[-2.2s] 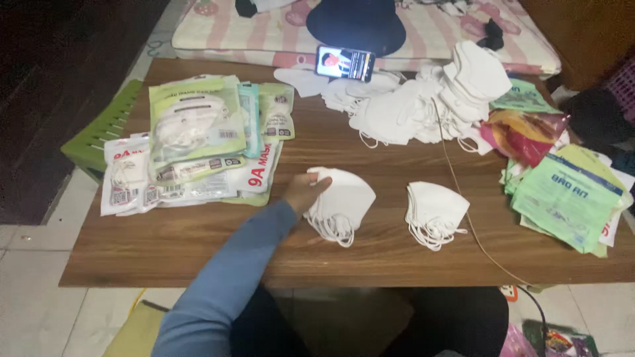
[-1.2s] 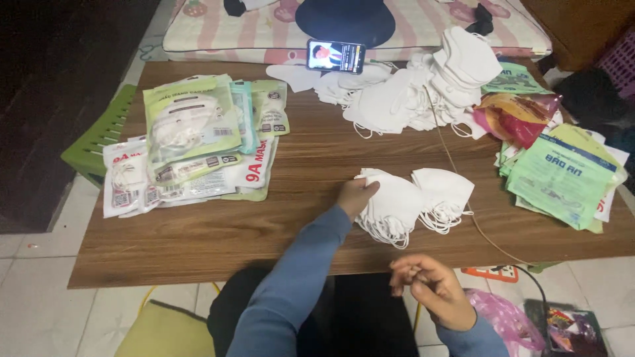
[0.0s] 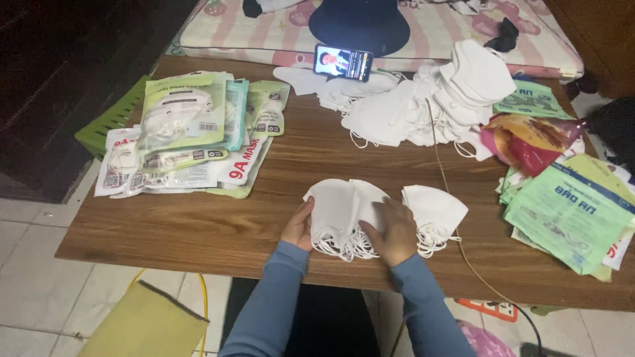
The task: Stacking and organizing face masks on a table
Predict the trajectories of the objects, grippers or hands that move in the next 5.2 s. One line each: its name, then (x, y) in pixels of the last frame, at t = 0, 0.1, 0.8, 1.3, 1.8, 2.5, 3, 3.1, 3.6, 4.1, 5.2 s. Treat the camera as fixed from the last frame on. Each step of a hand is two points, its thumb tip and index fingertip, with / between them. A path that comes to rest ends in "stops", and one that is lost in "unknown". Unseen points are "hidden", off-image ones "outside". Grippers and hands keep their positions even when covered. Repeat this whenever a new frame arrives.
stack of white face masks: (334, 213) (334, 215) (358, 239) (291, 235) (283, 235) (333, 243) (326, 247) stops
stack of white face masks: (371, 208) (370, 205) (385, 191) (378, 182) stops
small stack of white face masks: (434, 215) (434, 215) (458, 211) (451, 212) stops
left hand: (315, 196)/(322, 193) (316, 196)/(325, 193) (352, 220)/(340, 215) (268, 223)/(275, 221) (260, 222)/(264, 220) (316, 229)/(325, 222) (312, 224)/(320, 220) (313, 225)/(320, 223) (313, 226)/(318, 228) stops
right hand: (362, 224)/(375, 205) (363, 222)/(373, 203) (403, 222)/(414, 209) (348, 231)/(361, 215) (340, 243)/(348, 231) (404, 209)/(413, 191) (354, 236)/(358, 227) (343, 239)/(347, 232) (370, 207)/(381, 205) (398, 214)/(413, 195) (406, 209)/(411, 205)

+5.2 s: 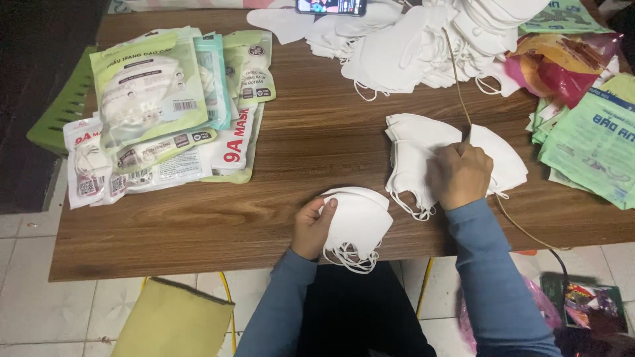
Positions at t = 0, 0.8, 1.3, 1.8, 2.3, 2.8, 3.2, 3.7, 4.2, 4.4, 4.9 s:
white folded face mask: hidden hidden hidden (410, 176) (412, 188) (360, 226) (357, 228) hidden hidden hidden hidden
white folded face mask: hidden hidden hidden hidden hidden hidden hidden (409, 178) (413, 204) (370, 223) hidden
right hand: (434, 165)/(440, 159) (367, 200)/(369, 196) (402, 170)/(415, 157) (418, 173)/(434, 155) (434, 169)/(439, 161) (367, 204)/(370, 199) (362, 206)/(365, 199) (416, 181)/(436, 162) (426, 190)/(434, 181) (379, 207)/(383, 199) (375, 187)/(376, 180)

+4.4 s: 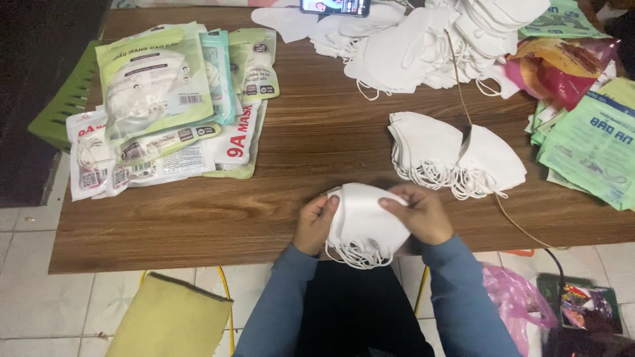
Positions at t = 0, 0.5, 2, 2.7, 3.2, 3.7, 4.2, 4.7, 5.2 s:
stack of white face masks: (359, 223) (360, 222) (358, 218) (360, 218) (363, 222) (353, 219) (362, 202) (365, 188) (360, 190)
white folded face mask: hidden hidden hidden hidden (419, 146) (398, 197) (367, 199) hidden hidden
left hand: (336, 198)/(343, 202) (341, 196)/(348, 200) (336, 191)/(343, 196) (338, 197)/(343, 194) (343, 207)/(350, 201) (342, 202)/(351, 192) (344, 184)/(345, 185) (344, 174)/(344, 174) (337, 178)/(336, 177)
right hand: (380, 202)/(384, 194) (376, 183)/(377, 176) (373, 193)/(373, 184) (414, 143)/(422, 126) (435, 143)/(435, 128) (406, 182)/(407, 175) (396, 170)/(397, 160) (413, 142)/(427, 116) (443, 138)/(451, 134)

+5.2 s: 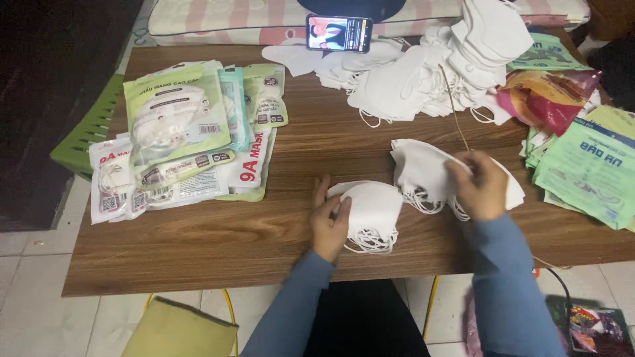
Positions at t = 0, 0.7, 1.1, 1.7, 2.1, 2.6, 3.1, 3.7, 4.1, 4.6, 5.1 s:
stack of white face masks: (370, 211) (362, 262) (341, 263) (322, 252) (324, 240) (323, 241) (347, 231) (348, 230) (367, 234) (363, 229) (364, 238)
bundle of white face masks: hidden (359, 203) (359, 203) (361, 212) (366, 224) (394, 209) (416, 186) hidden hidden hidden hidden
left hand: (348, 200)/(347, 199) (332, 243)/(338, 242) (320, 243)/(326, 254) (301, 234)/(307, 228) (306, 221)/(309, 218) (303, 221)/(308, 218) (325, 215)/(331, 211) (346, 211)/(350, 210) (350, 212)/(354, 208) (355, 219)/(360, 216) (358, 226)/(367, 220)
right hand: (446, 163)/(453, 159) (379, 240)/(384, 232) (355, 258)/(365, 231) (368, 210)/(374, 182) (367, 229)/(373, 189) (397, 212)/(407, 179) (434, 184)/(444, 159) (402, 212)/(404, 206) (385, 220)/(388, 215) (375, 214)/(377, 203) (367, 223)/(368, 214)

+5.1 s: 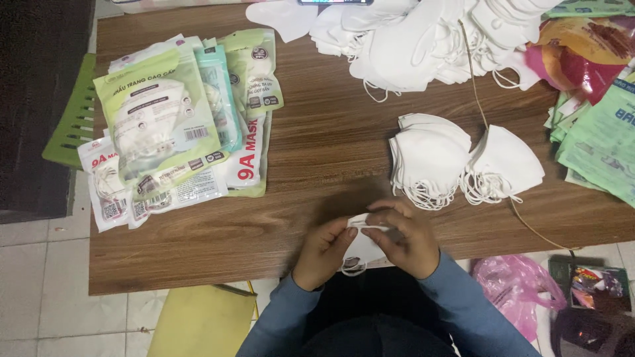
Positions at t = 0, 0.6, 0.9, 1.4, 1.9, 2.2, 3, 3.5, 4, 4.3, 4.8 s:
stack of white face masks: (363, 243) (366, 247) (361, 236) (358, 232) (346, 228) (363, 233) (358, 230) (356, 230) (346, 225) (356, 230) (359, 233)
white folded face mask: hidden hidden hidden (423, 164) (393, 227) (370, 234) hidden hidden hidden hidden hidden
white folded face mask: hidden hidden hidden hidden hidden hidden hidden (423, 162) (409, 208) (372, 229) (362, 232)
left hand: (357, 229)/(366, 221) (361, 234)/(365, 235) (339, 222)/(347, 216) (338, 216)/(347, 211) (336, 212)/(342, 206) (344, 214)/(352, 208) (338, 214)/(345, 207) (336, 214)/(343, 208) (328, 208)/(334, 204) (338, 210)/(344, 206) (345, 217)/(350, 211)
right hand: (366, 229)/(366, 221) (363, 233)/(368, 218) (428, 158)/(438, 139) (432, 158)/(443, 138) (404, 209)/(406, 199) (381, 217)/(382, 210) (424, 163)/(435, 132) (435, 151)/(439, 142) (422, 193)/(423, 184) (380, 212)/(380, 207) (370, 217)/(371, 210)

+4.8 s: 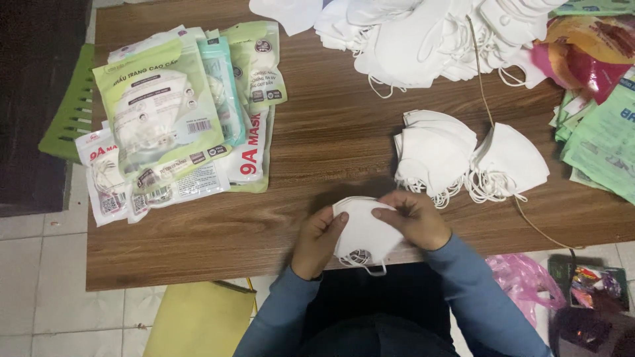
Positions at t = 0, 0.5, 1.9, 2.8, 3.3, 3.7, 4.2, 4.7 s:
stack of white face masks: (364, 230) (360, 226) (352, 218) (362, 225) (364, 228) (356, 223) (342, 221) (358, 230)
white folded face mask: hidden (427, 157) (430, 177) (364, 225) hidden hidden hidden hidden
white folded face mask: hidden hidden hidden hidden hidden (432, 155) (404, 203) (364, 228)
left hand: (350, 214)/(355, 208) (340, 208)/(345, 204) (329, 205)/(335, 195) (345, 208)/(350, 199) (350, 224)/(354, 201) (342, 221)/(346, 204) (330, 209)/(334, 200) (344, 215)/(347, 214)
right hand: (375, 214)/(376, 207) (437, 166)/(453, 141) (452, 175)/(465, 171) (376, 212)/(382, 205) (372, 220)/(377, 210) (432, 160)/(454, 134) (415, 192)/(416, 187) (376, 213)/(376, 200)

